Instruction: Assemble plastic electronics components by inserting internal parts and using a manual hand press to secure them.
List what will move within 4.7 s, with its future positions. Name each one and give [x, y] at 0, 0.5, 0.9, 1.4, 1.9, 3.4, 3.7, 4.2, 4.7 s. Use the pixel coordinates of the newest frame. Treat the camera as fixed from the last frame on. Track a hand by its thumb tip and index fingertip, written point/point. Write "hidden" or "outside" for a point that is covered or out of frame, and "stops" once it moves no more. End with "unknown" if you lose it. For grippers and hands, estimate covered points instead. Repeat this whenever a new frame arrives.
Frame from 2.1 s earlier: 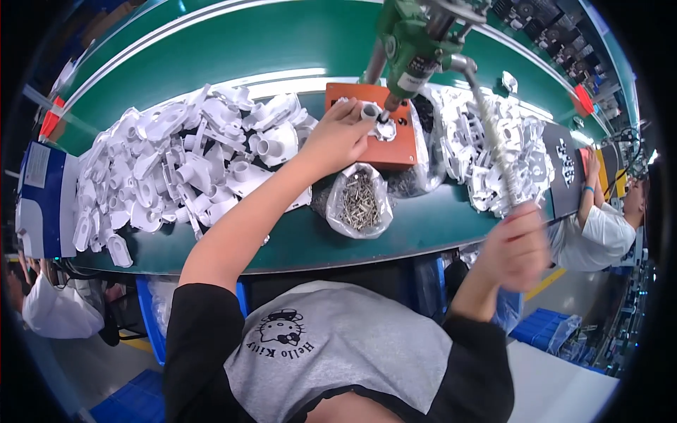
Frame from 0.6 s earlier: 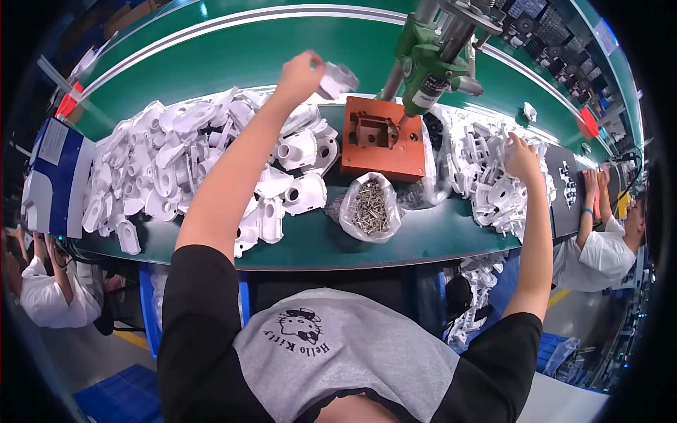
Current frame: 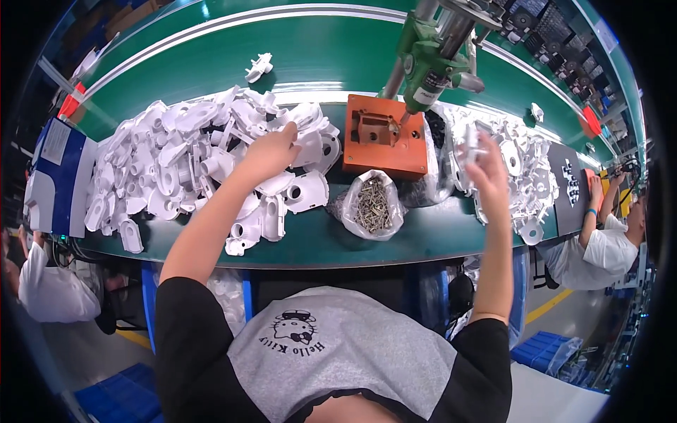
white plastic housing with tube: [304, 146] [368, 174] [373, 173] [398, 150] [391, 124] stops
white plastic insert plate: [471, 144] [383, 176] [385, 175] [403, 164] [405, 134] [399, 144] stops
left hand: [295, 148]/[288, 137] [359, 189]/[369, 171] [365, 187]/[373, 170] [389, 172]/[382, 159] [388, 142]/[389, 133] [383, 145]/[382, 137] stops
right hand: [465, 162]/[474, 130] [391, 175]/[379, 157] [379, 185]/[386, 162] [411, 173]/[417, 144] [440, 124]/[443, 121] [399, 129]/[407, 120] [403, 131]/[411, 118] [384, 190]/[383, 185] [387, 186]/[390, 188]

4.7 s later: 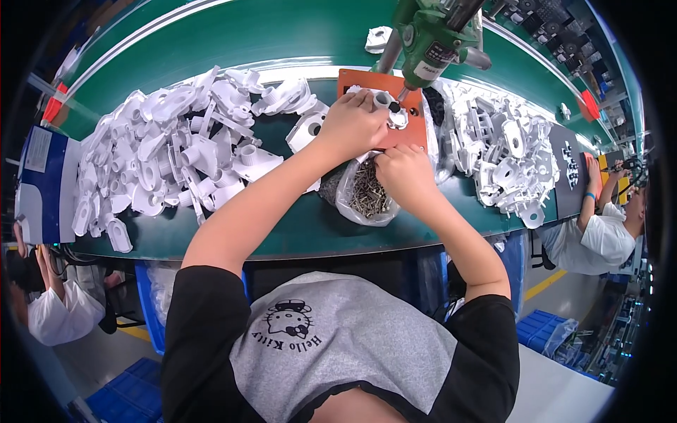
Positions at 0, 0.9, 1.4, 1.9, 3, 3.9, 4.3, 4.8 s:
metal hand press lever: [477, 29] [477, 29] [477, 29] [477, 29] [508, 84] [484, 33] stops
white plastic housing with tube: [382, 104] [380, 103] [378, 100] [373, 97] [364, 90] [386, 102] [362, 89] [293, 44]
white plastic insert plate: [398, 119] [395, 119] [394, 117] [389, 114] [379, 106] [400, 119] [356, 103] [296, 48]
small black wheel: [395, 107] [394, 106] [394, 107] [392, 106] [380, 104] [392, 107] hidden hidden
left hand: [380, 120]/[375, 112] [381, 121]/[375, 112] [380, 121]/[376, 112] [377, 119]/[375, 110] [384, 130]/[381, 122] [380, 114]/[374, 85] [373, 91]/[360, 71] [315, 49]/[297, 29]
right hand: [383, 167]/[386, 169] [407, 124]/[408, 127] [403, 103]/[404, 105] [401, 103]/[403, 100] [629, 197]/[604, 192] outside [503, 109]/[493, 101] [448, 180]/[450, 166]

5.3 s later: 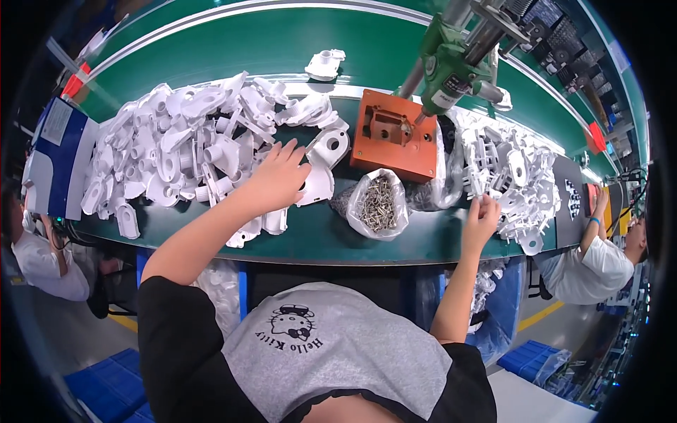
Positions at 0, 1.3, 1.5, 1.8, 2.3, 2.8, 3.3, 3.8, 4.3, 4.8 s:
white plastic housing with tube: [315, 184] [371, 191] [372, 194] [377, 193] [379, 196] [379, 202] [380, 205] [386, 207] [419, 189] [404, 161]
white plastic insert plate: [479, 184] [391, 199] [389, 200] [389, 200] [393, 203] [394, 208] [396, 210] [399, 214] [427, 201] [415, 170]
left hand: [297, 196]/[302, 169] [374, 158]/[370, 198] [376, 159]/[372, 199] [377, 165]/[373, 201] [383, 169]/[375, 201] [385, 173]/[376, 207] [384, 175]/[376, 208] [389, 182]/[378, 208] [400, 213]/[390, 203] [385, 176]/[390, 167]
right hand: [475, 200]/[481, 195] [365, 221]/[408, 158] [363, 222]/[395, 164] [364, 220]/[396, 164] [375, 222]/[404, 165] [372, 227]/[399, 169] [373, 232]/[401, 171] [376, 234]/[410, 167] [402, 208]/[426, 176] [442, 183]/[449, 165]

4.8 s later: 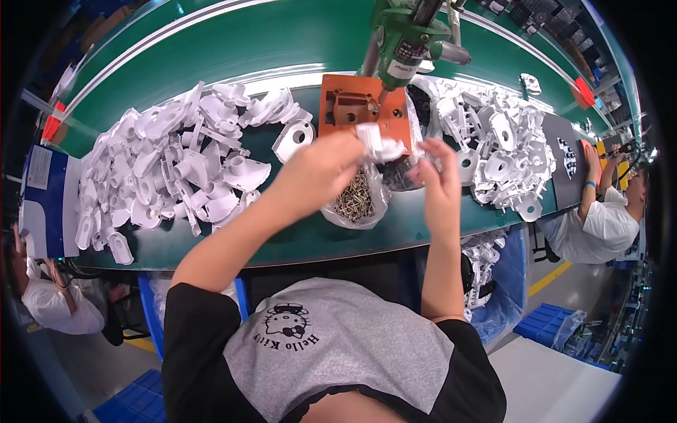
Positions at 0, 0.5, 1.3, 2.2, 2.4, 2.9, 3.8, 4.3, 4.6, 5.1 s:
white plastic housing with tube: [372, 143] [367, 103] stops
white plastic insert plate: [385, 151] [384, 115] [380, 120] [382, 122] [378, 122] [375, 121] [381, 121] stops
left hand: [354, 163]/[357, 152] [365, 123]/[363, 114] stops
right hand: [420, 160]/[425, 139] [422, 117]/[425, 112] [425, 116]/[428, 120] [384, 106]/[389, 104] [383, 105]/[391, 99] [382, 113]/[393, 104] [366, 187]/[365, 180] stops

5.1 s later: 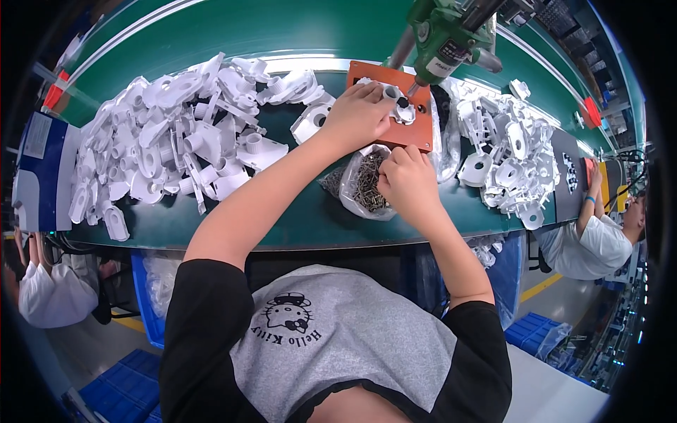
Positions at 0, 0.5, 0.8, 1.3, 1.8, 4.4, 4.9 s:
metal hand press lever: [492, 32] [492, 32] [492, 32] [492, 32] [492, 32] [492, 34] [461, 6]
white plastic housing with tube: [391, 95] [394, 95] [393, 92] [392, 90] [390, 84] [403, 93] [384, 76]
white plastic insert plate: [404, 114] [407, 114] [406, 111] [405, 108] [403, 102] [417, 112] [398, 92]
small black wheel: [403, 103] [406, 103] [403, 102] [402, 102] [402, 103] [398, 104] [377, 98]
left hand: [385, 114]/[385, 104] [386, 115]/[386, 102] [385, 114]/[384, 101] [384, 114]/[383, 102] [384, 115]/[384, 102] [376, 111]/[379, 82] [361, 111]/[355, 81]
right hand: [386, 175]/[387, 172] [389, 171]/[390, 168] [419, 117]/[419, 114] [412, 99]/[413, 99] [408, 98]/[409, 98] [481, 9]/[477, 7] outside

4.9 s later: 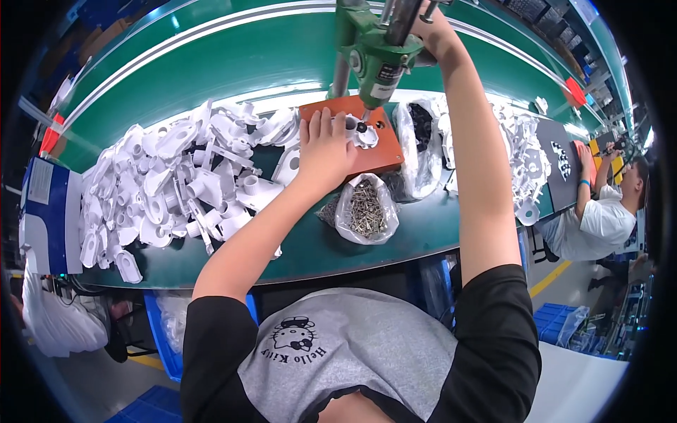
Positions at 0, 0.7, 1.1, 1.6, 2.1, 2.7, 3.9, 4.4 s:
white plastic housing with tube: [351, 126] [312, 104] [248, 71] stops
white plastic insert plate: [365, 137] [308, 115] [250, 75] stops
white plastic housing with tube: [288, 166] [288, 166] [288, 166] [287, 160] [338, 195] [363, 166] [351, 127] [347, 128]
white plastic insert plate: hidden hidden [458, 141] [464, 140] [346, 199] [348, 176] [366, 137] [360, 140]
left hand: [348, 142]/[338, 114] [316, 101]/[301, 94] [297, 115]/[277, 94] [269, 163]/[264, 147] [330, 186]/[333, 169] [332, 186]/[320, 177] [364, 172]/[349, 139] [362, 171]/[351, 138]
right hand: [390, 23]/[389, 14] [449, 148]/[455, 121] [450, 156]/[458, 131] [458, 148]/[474, 125] [334, 224]/[346, 157] [364, 195]/[379, 136] [372, 120]/[371, 109] [367, 142]/[359, 126]

